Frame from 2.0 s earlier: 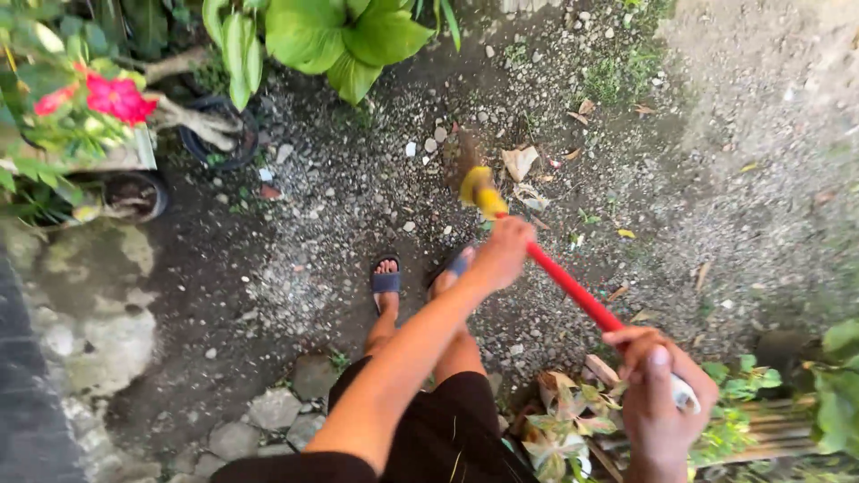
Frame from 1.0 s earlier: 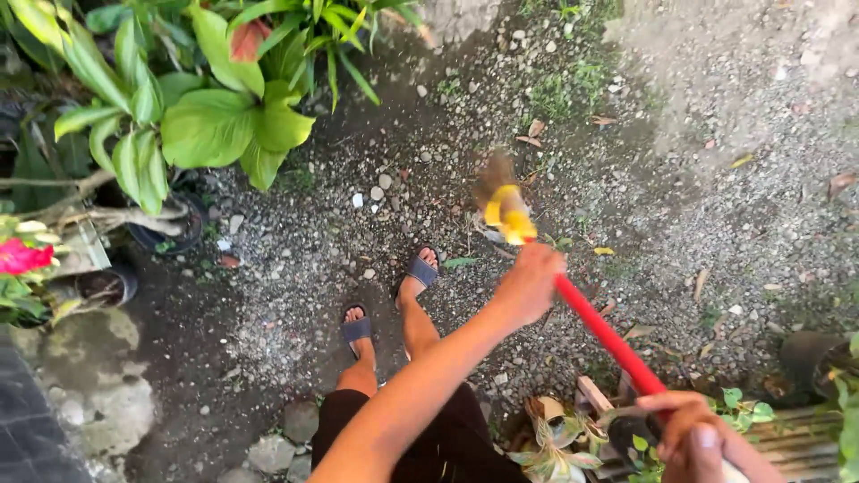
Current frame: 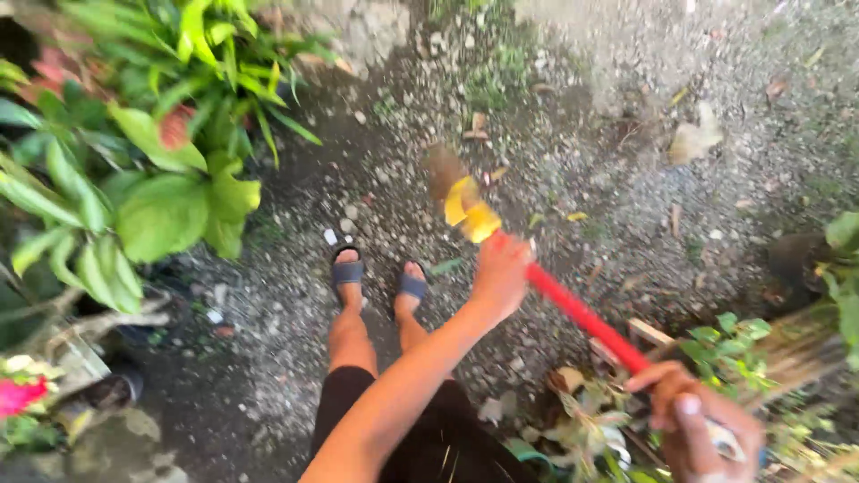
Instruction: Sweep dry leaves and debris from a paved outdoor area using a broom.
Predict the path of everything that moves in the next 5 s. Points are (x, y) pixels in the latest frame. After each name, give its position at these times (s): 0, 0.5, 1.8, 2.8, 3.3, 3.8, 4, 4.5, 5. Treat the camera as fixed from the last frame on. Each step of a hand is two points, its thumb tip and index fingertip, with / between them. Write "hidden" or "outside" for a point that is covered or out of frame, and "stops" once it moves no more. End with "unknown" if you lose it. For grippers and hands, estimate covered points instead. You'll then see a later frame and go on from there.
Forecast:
broom with red handle and yellow collar: (521, 263) (550, 281) (740, 291) (719, 353) (777, 394) (688, 381) (740, 307) (704, 416) (804, 297)
left hand: (524, 266)/(526, 261) (547, 290)/(551, 289) (666, 282)/(675, 276) (643, 336)/(657, 321) (704, 379)/(712, 375) (612, 371)/(616, 367) (665, 286)/(667, 284) (628, 395)/(626, 391) (733, 264)/(732, 262)
right hand: (691, 399)/(668, 428) (593, 409)/(577, 434) outside outside/(837, 463) outside (789, 422)/(777, 430) (835, 380)/(798, 380) (819, 435)/(808, 432) outside

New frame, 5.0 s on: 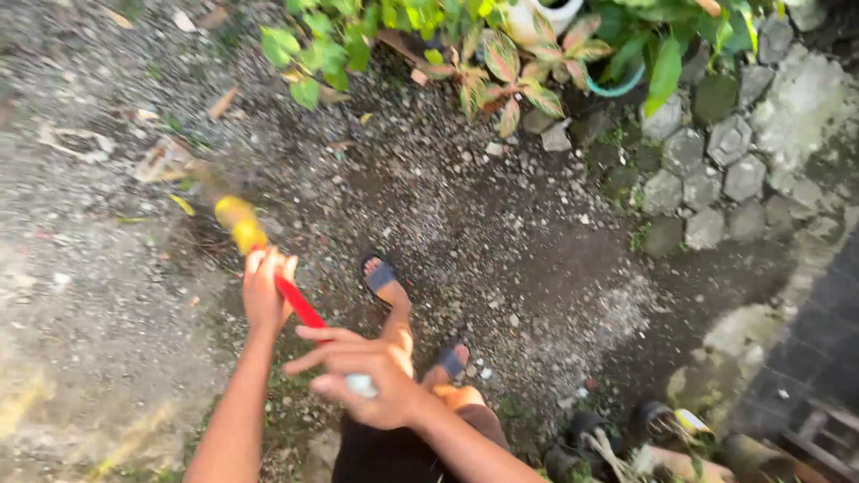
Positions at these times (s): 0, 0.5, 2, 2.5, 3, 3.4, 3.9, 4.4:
broom with red handle and yellow collar: (275, 275) (355, 202) (317, 250) (192, 283) (294, 462) (263, 409) (207, 402) (229, 322)
left hand: (283, 253)/(281, 254) (369, 179)/(369, 170) (343, 216)/(338, 214) (221, 254)/(213, 253) (323, 408)/(322, 415) (287, 350)/(284, 354) (235, 339)/(221, 347) (259, 273)/(249, 277)
right hand: (313, 389)/(339, 394) (318, 324)/(337, 322) (301, 417)/(326, 418) (255, 385)/(278, 378) (274, 472)/(310, 468) (265, 441)/(261, 453) (69, 407)/(121, 364) (159, 328)/(178, 315)

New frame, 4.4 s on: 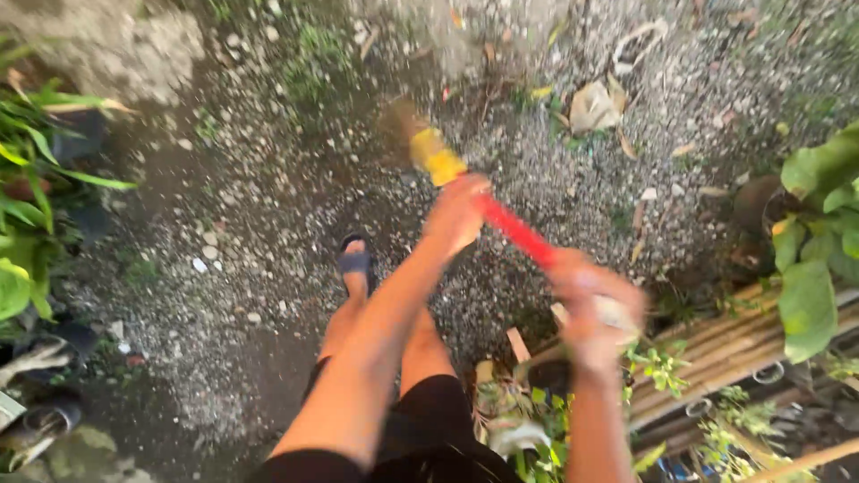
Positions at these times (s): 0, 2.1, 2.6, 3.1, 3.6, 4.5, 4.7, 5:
broom with red handle and yellow collar: (479, 201) outside outside outside outside outside outside outside
left hand: (482, 200)/(484, 190) outside outside outside outside outside outside outside
right hand: (577, 285)/(569, 289) outside outside outside outside outside unknown

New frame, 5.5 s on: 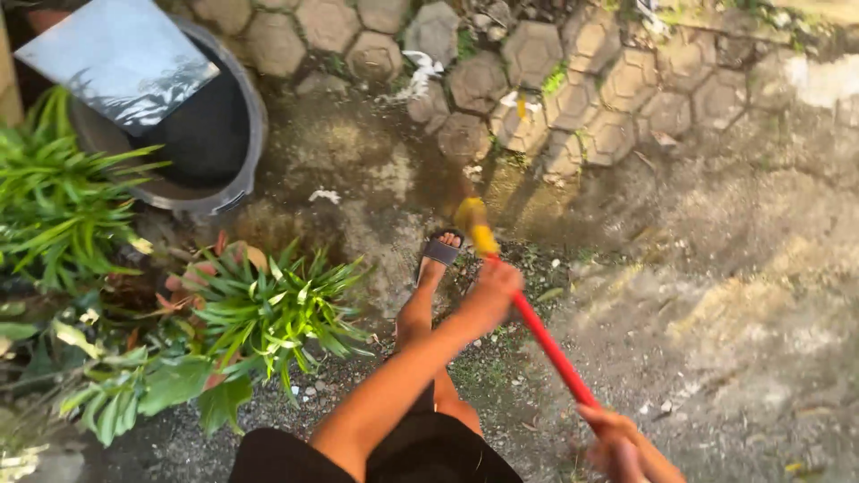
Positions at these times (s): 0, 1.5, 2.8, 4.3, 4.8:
broom with red handle and yellow collar: (514, 294) (593, 233) (728, 278) (842, 214) outside
small bright yellow leaf: (521, 106) (521, 106) (699, 192) (788, 206) (836, 442)
left hand: (502, 287)/(511, 280) (584, 222)/(579, 212) (696, 290)/(710, 274) (719, 211)/(735, 209) (773, 386)/(792, 396)
right hand: (623, 436)/(594, 428) (698, 357)/(660, 373) (820, 429)/(763, 432) outside outside

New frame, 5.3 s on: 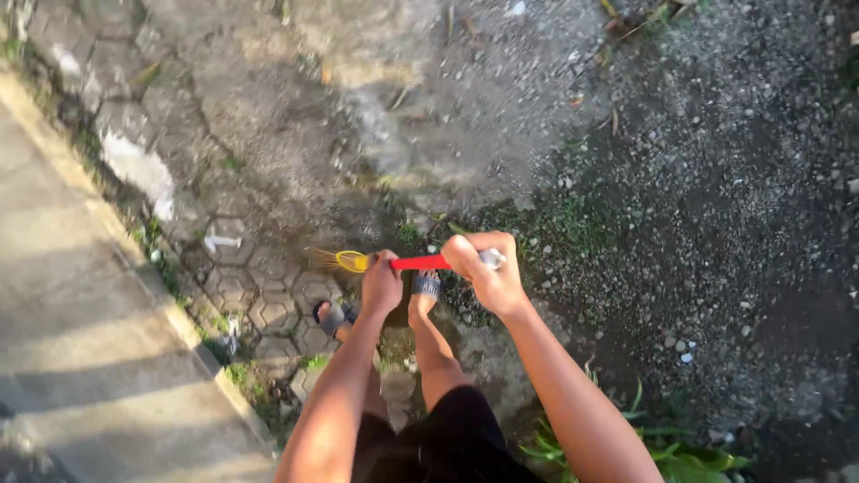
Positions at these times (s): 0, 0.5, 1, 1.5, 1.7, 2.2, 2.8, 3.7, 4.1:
broom with red handle and yellow collar: (393, 264) (516, 182) (546, 259) (635, 314) (582, 351) (515, 89) (551, 261) (415, 139) (523, 76)
left hand: (397, 264)/(395, 256) (495, 187)/(499, 174) (520, 259)/(525, 247) (600, 307)/(582, 302) (545, 342)/(540, 340) (483, 95)/(480, 106) (506, 283)/(501, 276) (400, 165)/(386, 159) (511, 109)/(498, 109)
right hand: (457, 244)/(470, 276) (687, 282)/(669, 311) (635, 317)/(635, 339) outside (601, 427)/(613, 462) (483, 168)/(498, 191) (559, 216)/(566, 251) (522, 151)/(504, 180) (575, 76)/(587, 105)

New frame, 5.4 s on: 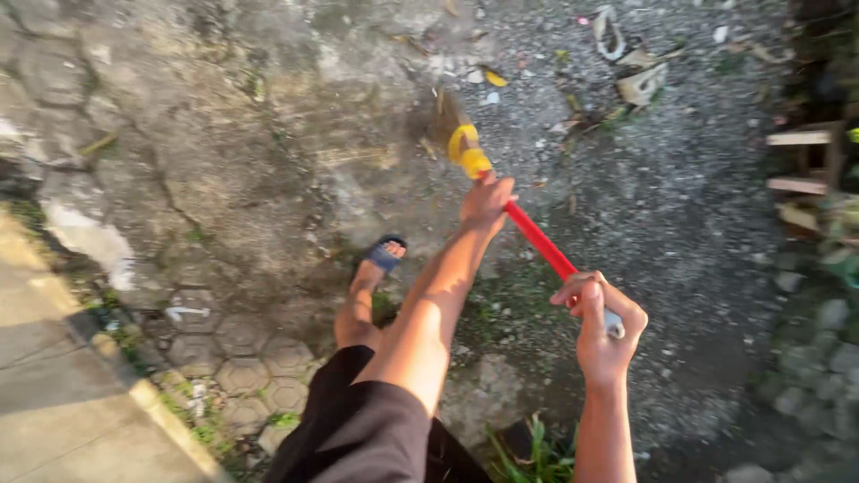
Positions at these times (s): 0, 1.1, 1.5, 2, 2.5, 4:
broom with red handle and yellow collar: (506, 204) (541, 278) (603, 234) (608, 329) (424, 266) (12, 54)
left hand: (512, 197)/(504, 189) (508, 248)/(500, 255) (564, 192)/(555, 196) (568, 305)/(560, 301) (419, 231)/(407, 234) (160, 50)/(162, 53)
right hand: (588, 277)/(564, 297) (622, 381)/(607, 396) (669, 395)/(653, 410) (737, 448)/(716, 453) (560, 368)/(538, 379) outside

